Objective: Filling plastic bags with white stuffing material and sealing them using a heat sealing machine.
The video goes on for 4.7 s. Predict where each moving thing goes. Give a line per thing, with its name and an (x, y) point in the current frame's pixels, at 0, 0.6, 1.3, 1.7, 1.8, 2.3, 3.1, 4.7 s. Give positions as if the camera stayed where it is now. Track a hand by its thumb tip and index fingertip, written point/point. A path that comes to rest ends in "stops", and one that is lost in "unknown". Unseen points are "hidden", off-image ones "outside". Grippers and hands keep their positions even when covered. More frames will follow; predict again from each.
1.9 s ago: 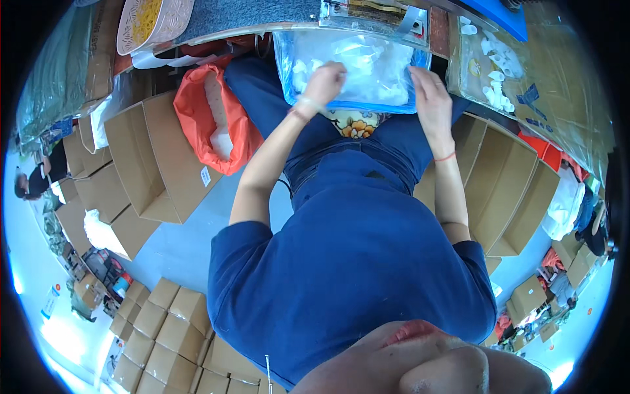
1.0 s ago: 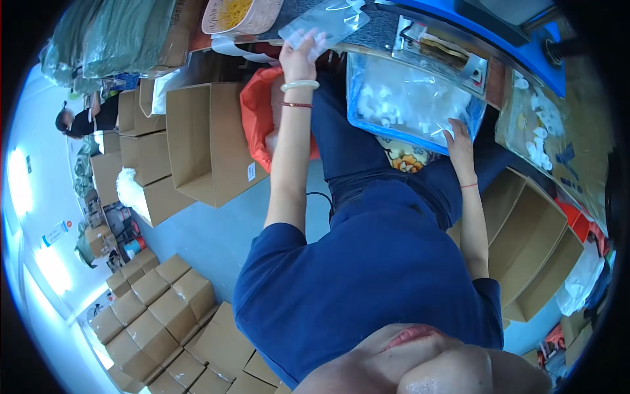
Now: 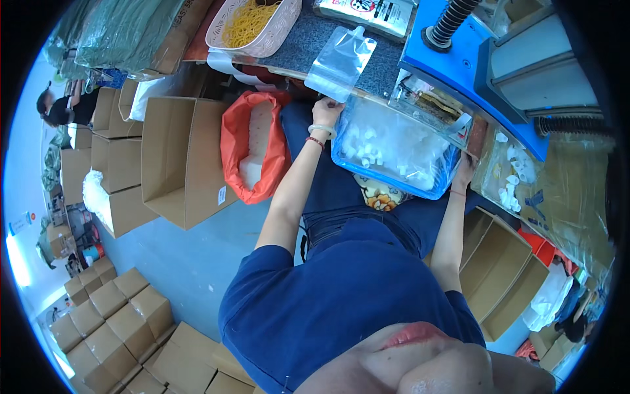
large clear bag filled with pouches: (396, 144) (391, 158) (398, 157) (395, 152) (396, 152) (394, 149) (396, 151) (400, 141)
left hand: (344, 104)/(339, 104) (283, 144)/(274, 147) (403, 144)/(405, 163) (400, 177)/(410, 172) (400, 175)/(410, 173) (396, 136)/(407, 143) (377, 151)/(384, 144) (382, 133)/(383, 127)
right hand: (462, 148)/(467, 145) (485, 223)/(487, 218) (427, 197)/(421, 192) (421, 189)/(419, 180) (420, 178)/(421, 169) (412, 163)/(414, 160) (430, 141)/(425, 139) (392, 137)/(389, 128)

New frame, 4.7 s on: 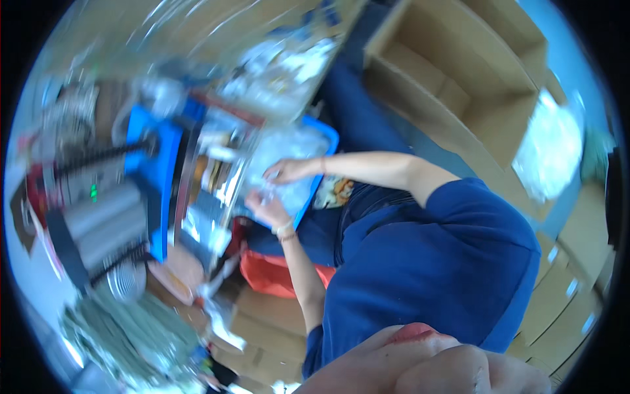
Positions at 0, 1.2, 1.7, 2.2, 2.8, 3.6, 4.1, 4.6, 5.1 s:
large clear bag filled with pouches: (281, 167) (272, 199) (415, 129) (515, 16) hidden hidden hidden hidden hidden
large empty clear plastic bag: hidden hidden (275, 165) (285, 157) (299, 151) (292, 160) (273, 186) (279, 217) (286, 208)
left hand: (268, 189)/(260, 190) (287, 231)/(285, 227) (291, 178)/(287, 174) (310, 177)/(309, 172) (309, 173)/(300, 170) (271, 172)/(273, 174) (256, 220)/(251, 215) (267, 281)/(257, 275) (267, 247)/(261, 245)
right hand: (269, 184)/(265, 180) (303, 199)/(306, 190) unknown

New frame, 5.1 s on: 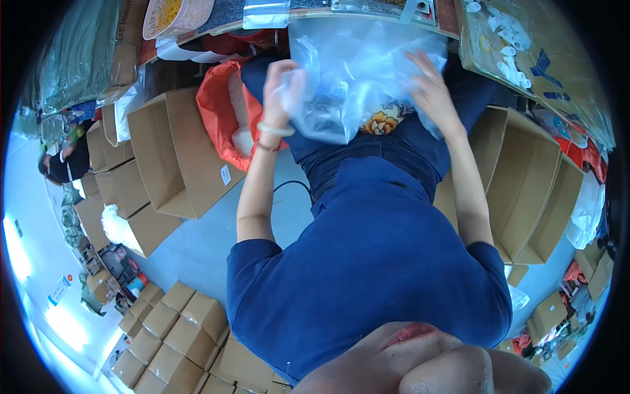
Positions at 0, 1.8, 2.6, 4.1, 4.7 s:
large empty clear plastic bag: (359, 77) (375, 79) (405, 67) (386, 63) (377, 74)
left hand: (296, 75)/(293, 67) (248, 95)/(252, 89) (301, 24)/(292, 28) (298, 29)/(295, 17) (314, 22)/(308, 11)
right hand: (409, 85)/(405, 80) (498, 114)/(495, 108) (470, 57)/(476, 48) (465, 70)/(468, 62) (388, 43)/(391, 39)

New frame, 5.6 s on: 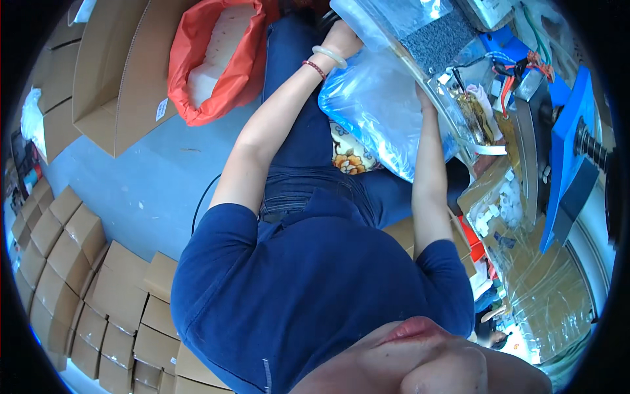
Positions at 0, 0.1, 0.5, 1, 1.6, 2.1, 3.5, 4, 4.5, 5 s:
clear spouted pouch: (394, 17) (394, 17) (394, 17) (394, 17) (356, 28) (375, 88) hidden hidden hidden hidden
large empty clear plastic bag: (382, 110) (334, 113) (351, 113) (346, 113) (366, 107) stops
stack of flat white pouches: (204, 84) (204, 84) (204, 84) (204, 84) (204, 84) (155, 123) (323, 249) outside hidden (171, 382)
left hand: (368, 32)/(369, 26) (309, 44)/(310, 39) (331, 44)/(332, 38) (319, 48)/(322, 42) (213, 62)/(211, 59) (201, 94)/(196, 102) (287, 111)/(293, 81) (277, 100)/(247, 82) (156, 107)/(140, 94) (267, 29)/(259, 2)
right hand: (417, 77)/(427, 75) (342, 72)/(348, 66) (345, 86)/(347, 83) (380, 86)/(381, 81) (344, 39)/(334, 16) (355, 97)/(363, 87) (354, 98)/(353, 72) (292, 88)/(296, 76) unknown

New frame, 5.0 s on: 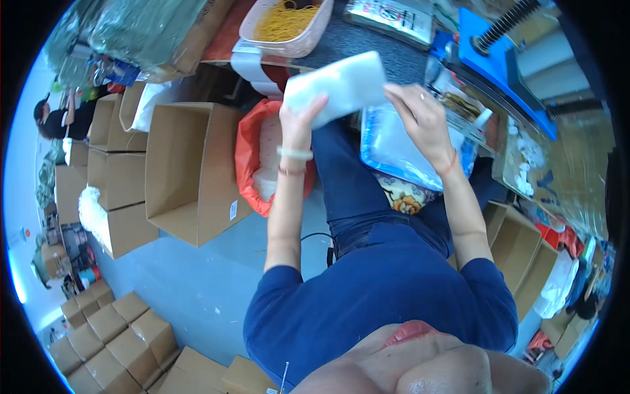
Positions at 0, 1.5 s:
stack of flat white pouches: (335, 89) (403, 62)
left hand: (328, 98)/(316, 82) (395, 95)/(394, 69)
right hand: (394, 99)/(390, 89) (511, 140)/(518, 133)

